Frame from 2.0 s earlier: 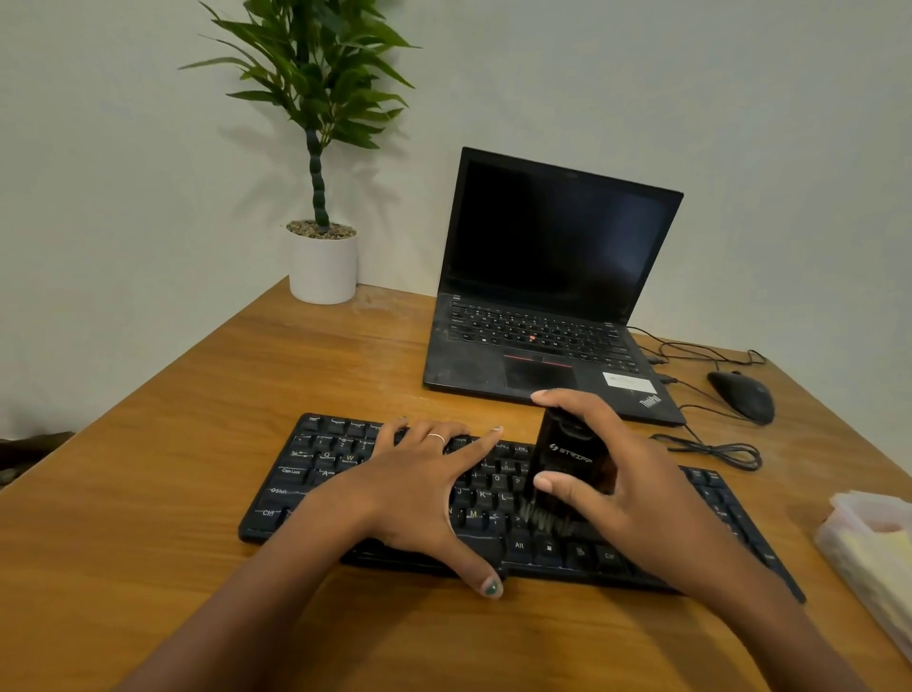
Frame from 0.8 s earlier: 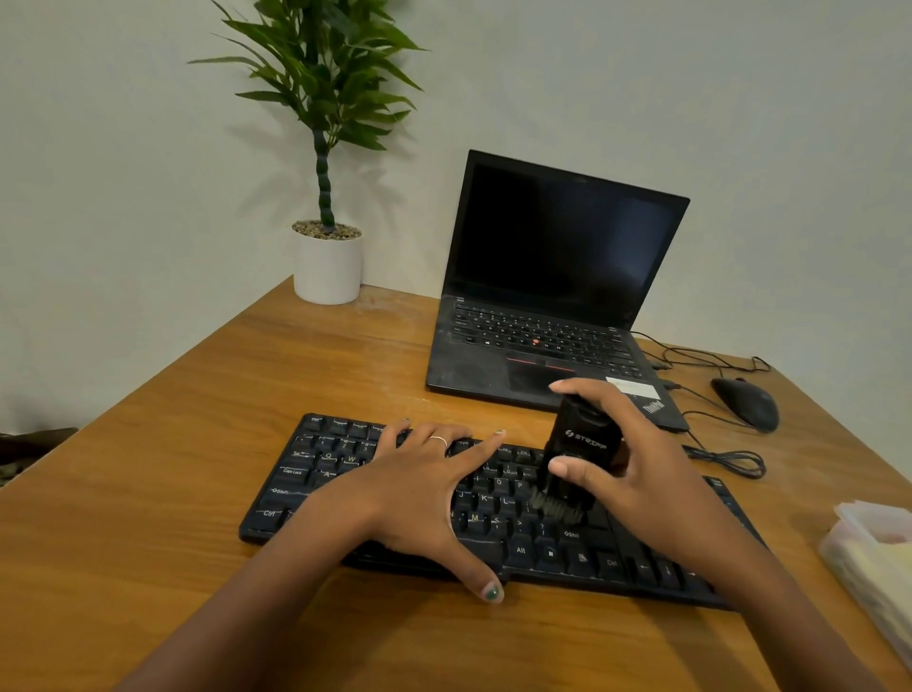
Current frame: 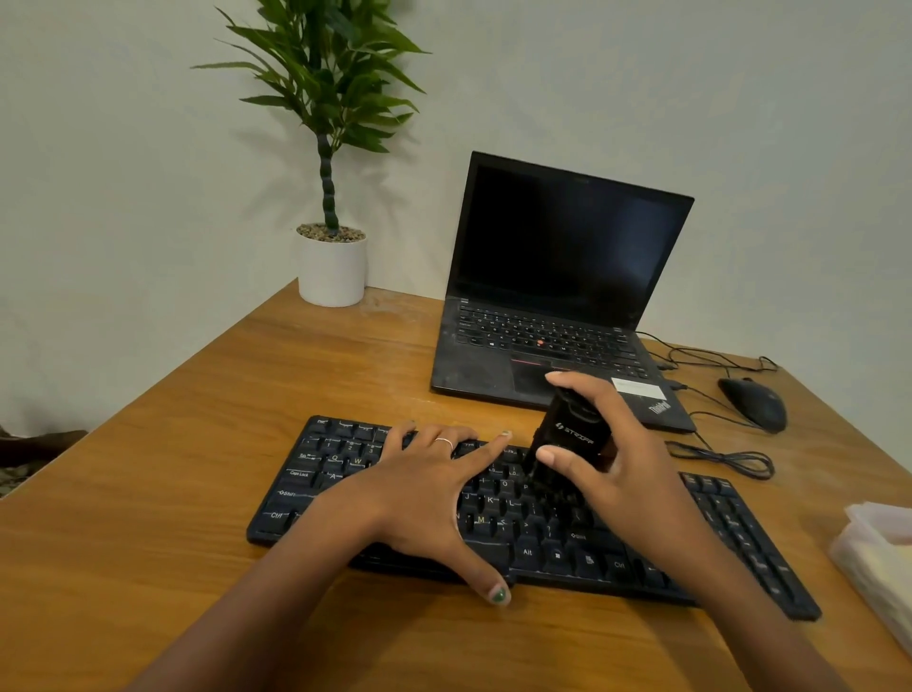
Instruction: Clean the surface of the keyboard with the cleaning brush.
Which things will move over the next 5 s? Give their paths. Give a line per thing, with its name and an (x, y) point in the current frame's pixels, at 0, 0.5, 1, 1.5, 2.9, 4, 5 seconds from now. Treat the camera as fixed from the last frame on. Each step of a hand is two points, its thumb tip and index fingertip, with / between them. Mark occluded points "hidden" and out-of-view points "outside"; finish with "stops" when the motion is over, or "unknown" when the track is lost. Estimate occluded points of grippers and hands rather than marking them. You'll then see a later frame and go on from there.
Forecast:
black cleaning brush: (569, 437) (570, 429) (563, 432) (576, 429) (564, 410) (555, 414) (549, 407)
right hand: (537, 451)/(554, 375) (536, 441)/(547, 368) (532, 447)/(541, 375) (543, 434)/(556, 358) (534, 418)/(548, 350) (530, 421)/(539, 351) (521, 412)/(538, 349)

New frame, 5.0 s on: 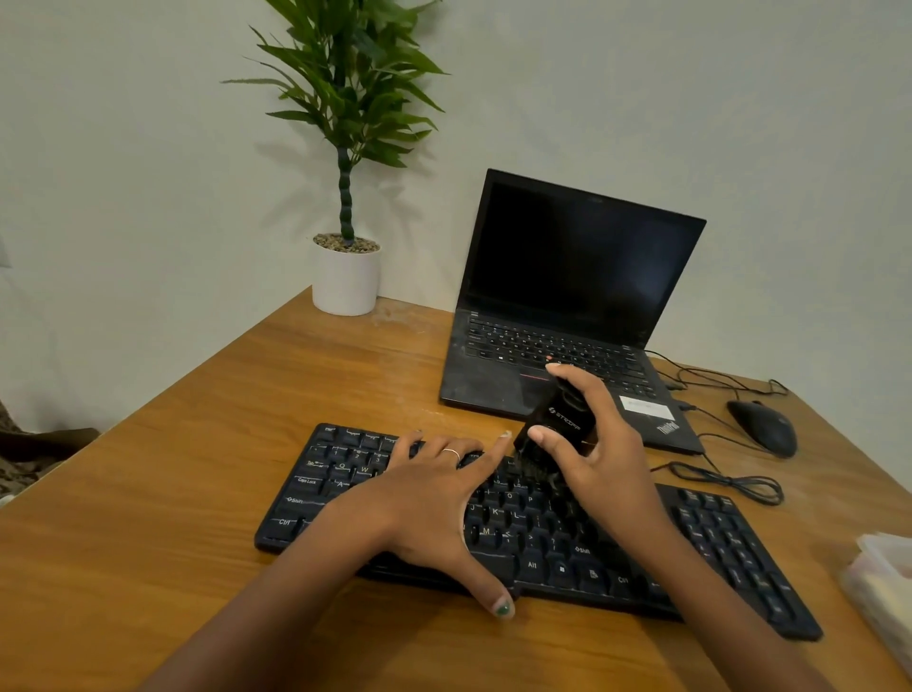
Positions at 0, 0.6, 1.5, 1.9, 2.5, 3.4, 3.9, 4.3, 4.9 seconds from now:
black cleaning brush: (559, 424) (545, 427) (551, 435) (548, 442) (552, 443) (540, 449) (561, 457) (557, 460) (580, 476)
left hand: (507, 597)/(517, 423) (509, 601)/(507, 405) (505, 599)/(501, 412) stops
right hand: (530, 428)/(550, 365) (515, 432)/(525, 372) (521, 445)/(529, 379) (516, 448)/(530, 379) (517, 452)/(529, 381) (504, 460)/(514, 386) (527, 464)/(538, 391) (518, 468)/(530, 390) (544, 485)/(558, 412)

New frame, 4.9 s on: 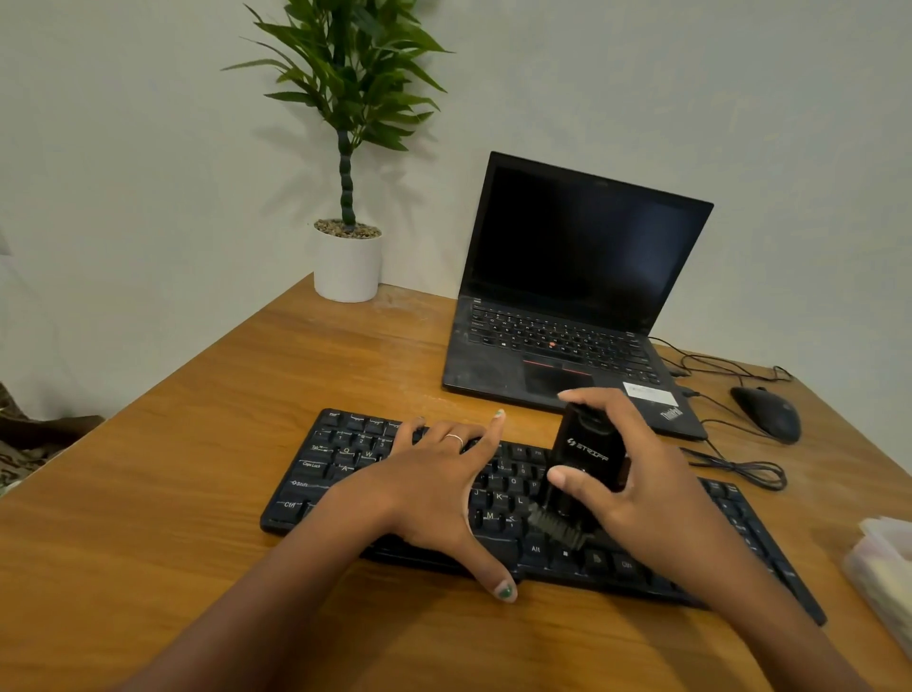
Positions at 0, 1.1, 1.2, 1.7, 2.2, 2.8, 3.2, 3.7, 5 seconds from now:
black cleaning brush: (584, 459) (603, 460) (589, 464) (573, 456) (552, 462) (548, 469) (559, 460) (543, 475) (567, 474)
left hand: (509, 579)/(509, 403) (509, 581)/(509, 404) (509, 584)/(509, 404) (509, 581)/(509, 403) (509, 580)/(508, 404) (509, 581)/(510, 406) (509, 580)/(510, 406) (509, 583)/(514, 414) (423, 575)/(383, 423)
right hand: (547, 469)/(562, 396) (561, 471)/(578, 393) (551, 479)/(571, 409) (534, 469)/(553, 398) (517, 478)/(528, 401) (509, 487)/(523, 405) (521, 474)/(534, 398) (508, 493)/(517, 406) (533, 501)/(555, 395)

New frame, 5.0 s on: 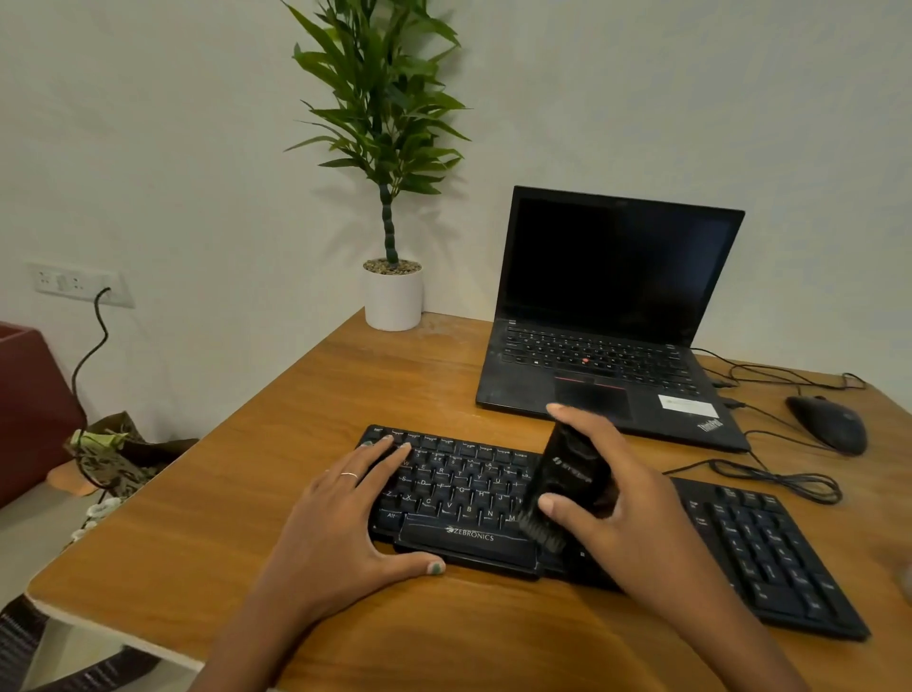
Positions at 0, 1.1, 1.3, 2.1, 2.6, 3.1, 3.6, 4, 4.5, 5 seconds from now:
black cleaning brush: (567, 475) (560, 436) (565, 419) (573, 409) (557, 430) (548, 437) (529, 443) (545, 444) (531, 458) (534, 457)
right hand: (540, 500)/(551, 404) (536, 447)/(561, 364) (539, 433)/(564, 353) (547, 421)/(579, 343) (532, 433)/(546, 354) (518, 446)/(530, 363) (499, 452)/(513, 364) (519, 443)/(531, 368) (501, 459)/(516, 371) (503, 459)/(524, 371)

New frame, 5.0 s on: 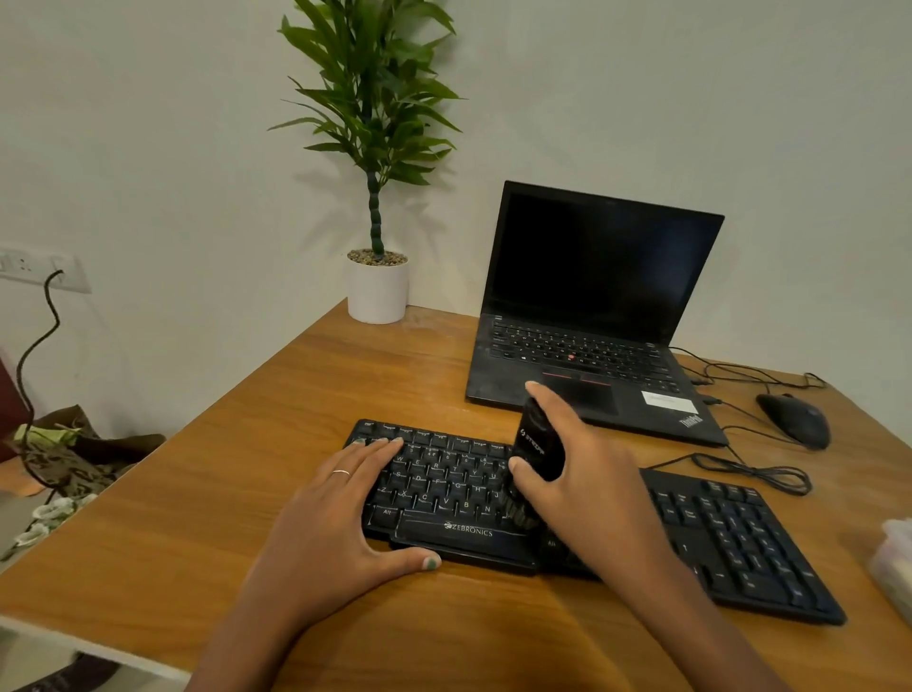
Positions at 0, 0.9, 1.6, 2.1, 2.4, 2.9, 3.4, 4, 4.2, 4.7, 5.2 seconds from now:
black cleaning brush: (536, 451) (538, 468) (556, 460) (545, 475) (542, 482) (505, 481) (497, 453) (434, 473) (496, 476) (457, 466) (444, 466)
left hand: (440, 565)/(404, 428) (441, 562)/(406, 429) (441, 562)/(406, 429) (439, 564)/(406, 429) (438, 561)/(405, 428) (439, 562)/(404, 429) (438, 558)/(404, 429) (440, 557)/(403, 433) (436, 559)/(402, 429) (442, 558)/(390, 414) (442, 557)/(392, 417)
right hand: (504, 453)/(526, 364) (501, 477)/(518, 385) (527, 468)/(542, 380) (510, 484)/(524, 389) (504, 494)/(512, 401) (470, 494)/(478, 389) (472, 472)/(458, 371) (416, 486)/(387, 401) (477, 491)/(437, 417) (436, 480)/(405, 405) (424, 482)/(388, 404)

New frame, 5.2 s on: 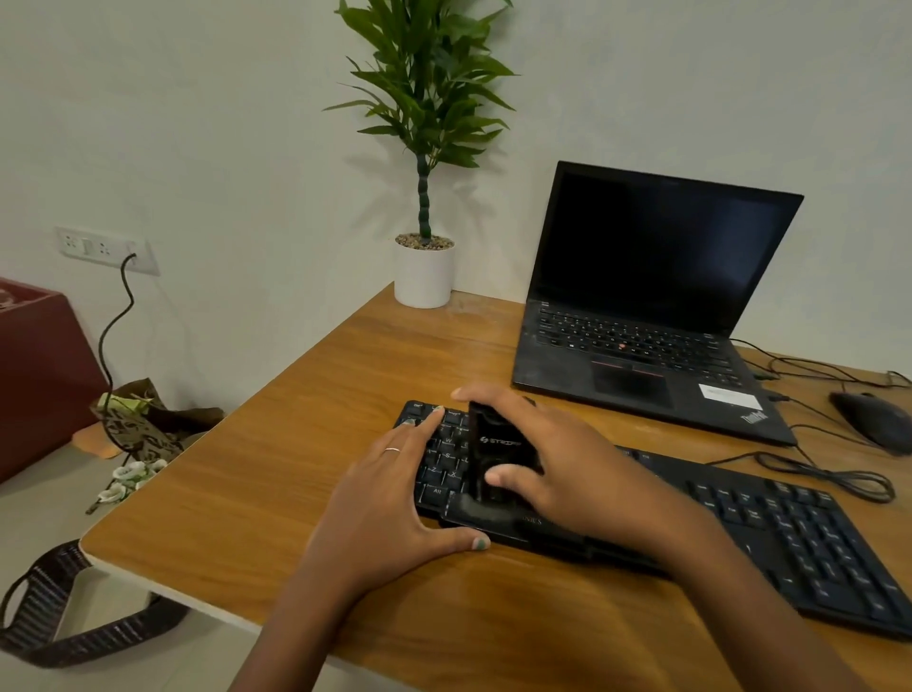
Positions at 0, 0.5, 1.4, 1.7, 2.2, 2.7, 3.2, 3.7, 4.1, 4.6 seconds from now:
black cleaning brush: (499, 449) (490, 441) (482, 445) (596, 374) (582, 383) (587, 373) (577, 395) (580, 388) (571, 401) (573, 394)
left hand: (492, 540)/(443, 399) (492, 542)/(443, 400) (494, 541)/(444, 403) (492, 542)/(445, 401) (498, 538)/(465, 414) stops
right hand: (477, 464)/(445, 385) (466, 454)/(448, 371) (462, 448)/(447, 368) (574, 382)/(600, 304) (558, 385)/(572, 336) (562, 372)/(573, 328) (552, 395)/(564, 354) (551, 390)/(564, 345) (544, 404)/(556, 358) (545, 398)/(564, 345)

